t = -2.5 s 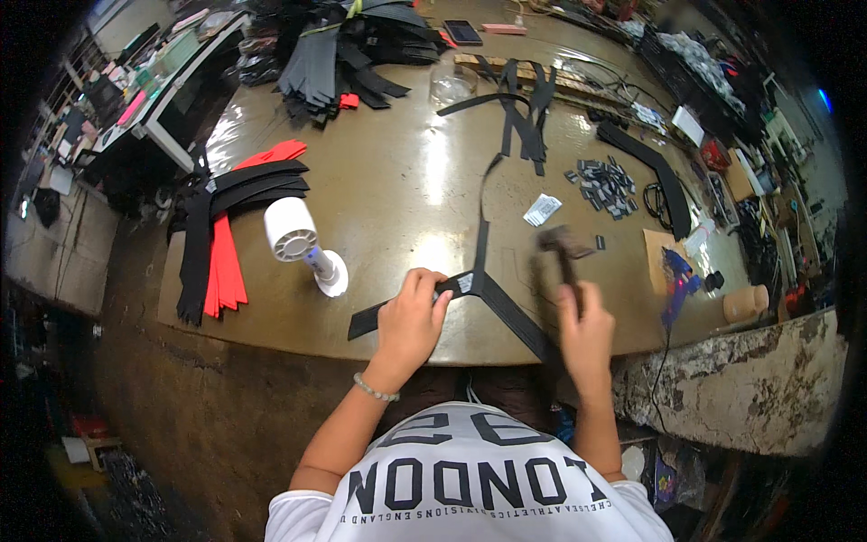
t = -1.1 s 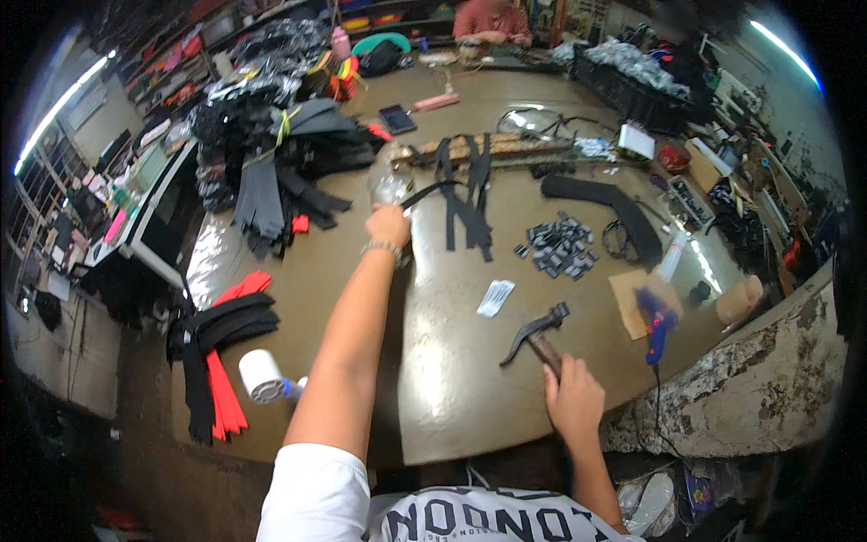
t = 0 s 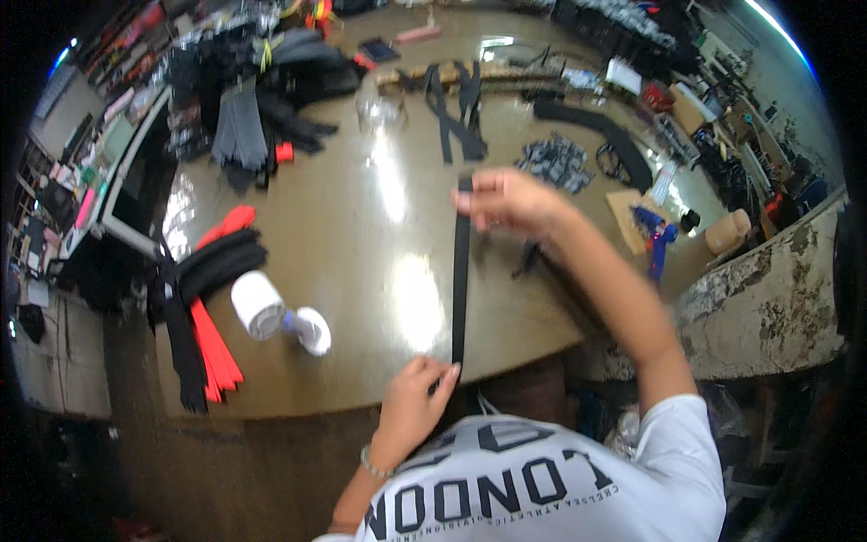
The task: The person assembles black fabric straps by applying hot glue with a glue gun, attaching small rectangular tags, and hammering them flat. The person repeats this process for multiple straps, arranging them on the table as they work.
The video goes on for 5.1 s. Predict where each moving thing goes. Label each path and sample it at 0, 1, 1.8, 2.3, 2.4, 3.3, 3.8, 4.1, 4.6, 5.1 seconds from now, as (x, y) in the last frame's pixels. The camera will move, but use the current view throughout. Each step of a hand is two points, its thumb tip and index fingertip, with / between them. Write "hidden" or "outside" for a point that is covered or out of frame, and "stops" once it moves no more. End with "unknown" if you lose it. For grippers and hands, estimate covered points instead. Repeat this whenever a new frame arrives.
blue hot glue gun: (657, 233) (657, 233) (487, 267) (592, 214) (657, 239) hidden hidden (661, 242) stops
long narrow black strip: (461, 271) (434, 277) (434, 270) (437, 263) (438, 263) (433, 257) (433, 263) (435, 269) (431, 264) (434, 261)
wide black V-shaped strap: (608, 127) (608, 127) (608, 127) (608, 127) (608, 127) (607, 128) (607, 118) (576, 49) (439, 281) (444, 285)
left hand: (455, 374)/(448, 374) (465, 388)/(460, 371) (467, 389)/(461, 377) (461, 390)/(456, 377) (458, 391)/(453, 378) (464, 389)/(459, 377) stops
right hand: (458, 206)/(457, 207) (659, 242)/(676, 239) (493, 285)/(499, 252) (582, 241)/(598, 217) (645, 241)/(662, 242) (606, 141)/(615, 138) (623, 116)/(624, 116) (593, 68)/(585, 48) (456, 285)/(454, 271) (464, 290)/(461, 275)

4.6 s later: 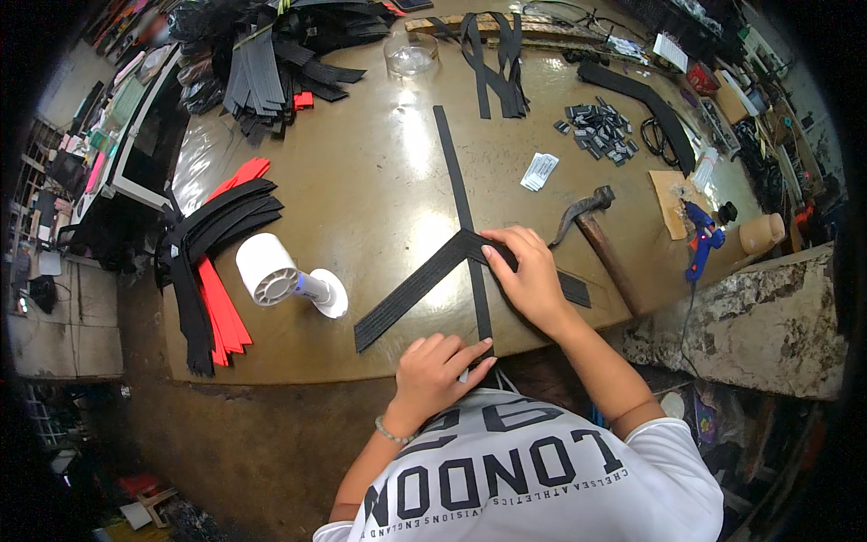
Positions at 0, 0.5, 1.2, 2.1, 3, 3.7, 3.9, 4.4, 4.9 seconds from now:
blue hot glue gun: (703, 232) (703, 232) (703, 232) (531, 220) (710, 224) stops
long narrow black strip: (466, 228) (469, 224) (485, 252) (485, 252) (485, 252) (485, 252) (485, 252) (485, 252) (487, 264)
wide black V-shaped strap: (469, 244) (473, 248) (473, 251) (479, 255) (470, 278) stops
small black rectangular tag: (610, 192) (610, 192) (610, 192) (610, 192) (610, 192) (624, 189) (585, 212) (461, 282) (464, 279)
left hand: (489, 361)/(487, 344) (487, 362)/(486, 346) (460, 275)/(463, 256) (466, 280)/(460, 258) (460, 307)/(452, 284) (456, 310)/(454, 291) (490, 338)/(486, 320) (461, 290)/(451, 292) (462, 287)/(452, 276)
right hand: (487, 250)/(486, 235) (495, 256)/(493, 239) (563, 259)/(576, 234) (527, 234)/(546, 203) (707, 237)/(717, 252) (622, 198)/(624, 193) (549, 320)/(541, 307) (513, 286)/(512, 276) (504, 363)/(487, 344)

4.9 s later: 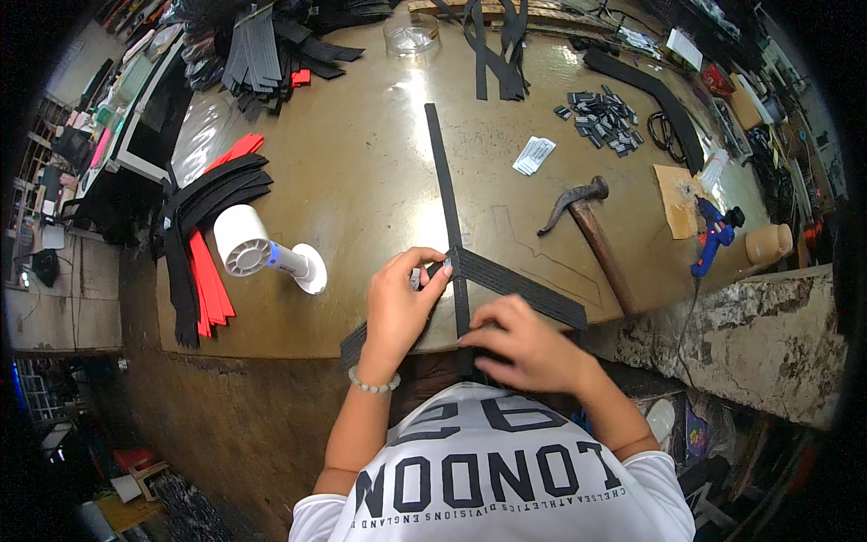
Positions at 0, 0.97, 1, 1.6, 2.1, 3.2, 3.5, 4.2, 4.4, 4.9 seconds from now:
hammer with wooden handle: (595, 237) (595, 237) (595, 237) (595, 237) (502, 278) (615, 222) stops
long narrow black strip: (455, 244) (436, 233) (437, 234) (436, 235) (439, 221) (478, 236) (474, 232) (458, 263) (463, 266) (463, 270)
wide black V-shaped strap: (458, 262) (457, 264) (458, 265) (455, 264) (455, 265) (471, 283) (473, 296) (465, 272) stops
left hand: (445, 271)/(436, 258) (457, 273)/(449, 251) (458, 274)/(450, 250) (430, 284)/(430, 264) (430, 285)/(429, 274) (458, 305)/(452, 295) (456, 290)/(450, 286) (451, 273)/(450, 263) (451, 278)/(458, 265) (448, 273)/(446, 257)
right hand: (484, 353)/(466, 332) (457, 245)/(469, 240) (457, 243)/(470, 236) (580, 252)/(590, 233) (512, 293)/(518, 300) (460, 307)/(488, 310) (458, 272)/(447, 237) (483, 295)/(469, 278) (486, 321)/(472, 305) (703, 239)/(723, 251)

